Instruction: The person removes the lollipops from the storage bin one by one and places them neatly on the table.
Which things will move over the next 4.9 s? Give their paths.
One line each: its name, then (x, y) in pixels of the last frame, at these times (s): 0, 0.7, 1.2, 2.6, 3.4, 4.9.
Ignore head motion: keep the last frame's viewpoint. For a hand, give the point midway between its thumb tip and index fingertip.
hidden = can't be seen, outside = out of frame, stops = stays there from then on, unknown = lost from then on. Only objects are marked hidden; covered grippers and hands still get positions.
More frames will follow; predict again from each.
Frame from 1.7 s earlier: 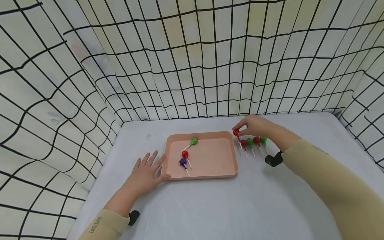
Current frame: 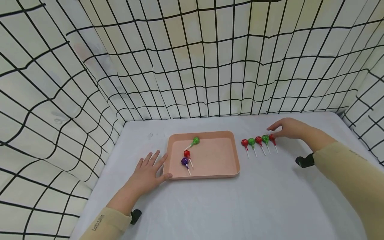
green lollipop: (196, 141) (196, 141) (196, 141) (195, 141) (196, 142) (208, 146)
right hand: (261, 134) (251, 132) (230, 130) (190, 140) (190, 144) (197, 142)

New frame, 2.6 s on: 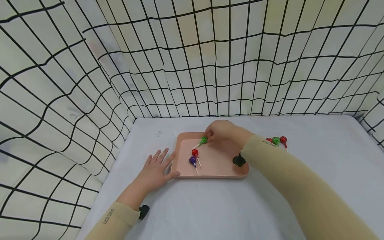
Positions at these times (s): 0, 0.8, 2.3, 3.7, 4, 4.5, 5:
green lollipop: (203, 141) (205, 141) (217, 146) (216, 144) (218, 142) (229, 136) (253, 133)
right hand: (199, 139) (199, 143) (206, 142) (207, 144) (209, 142) (219, 135) (243, 131)

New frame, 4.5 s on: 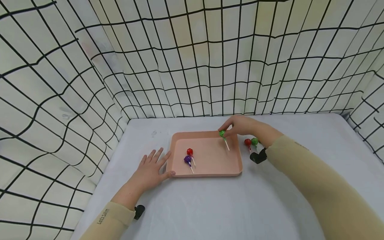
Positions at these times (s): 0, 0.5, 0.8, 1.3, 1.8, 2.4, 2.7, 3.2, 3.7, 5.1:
green lollipop: (223, 135) (246, 132) (260, 132) (284, 134) (284, 137) stops
right hand: (214, 134) (236, 130) (250, 131) (273, 133) (273, 136) (272, 136) (272, 134) (263, 132) (247, 131) (197, 141)

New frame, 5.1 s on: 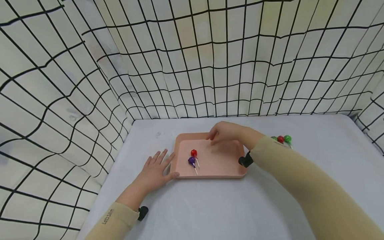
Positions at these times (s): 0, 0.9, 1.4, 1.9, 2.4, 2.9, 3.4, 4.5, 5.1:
red lollipop: (194, 154) (194, 154) (194, 154) (197, 153) (199, 150) (210, 143) (232, 135) (294, 137) (294, 138)
right hand: (201, 142) (185, 152) (185, 156) (189, 155) (190, 150) (200, 143) (223, 136) (281, 136) (282, 137)

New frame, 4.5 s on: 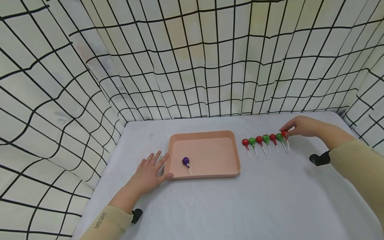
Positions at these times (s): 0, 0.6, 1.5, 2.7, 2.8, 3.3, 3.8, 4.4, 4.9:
right hand: (273, 134) (274, 135) (273, 133) (252, 129) (250, 129) (234, 132) (210, 136) (191, 149) (178, 157)

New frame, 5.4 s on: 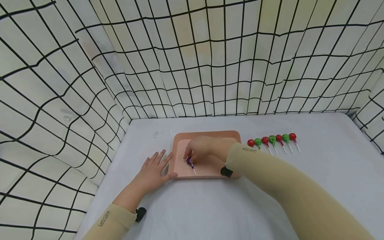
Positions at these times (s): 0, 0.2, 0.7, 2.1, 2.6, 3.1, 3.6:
purple lollipop: (189, 162) (190, 162) (192, 160) (230, 137) (259, 135) (290, 135) hidden
right hand: (181, 161) (182, 163) (184, 159) (221, 137) (249, 134) (280, 135) unknown

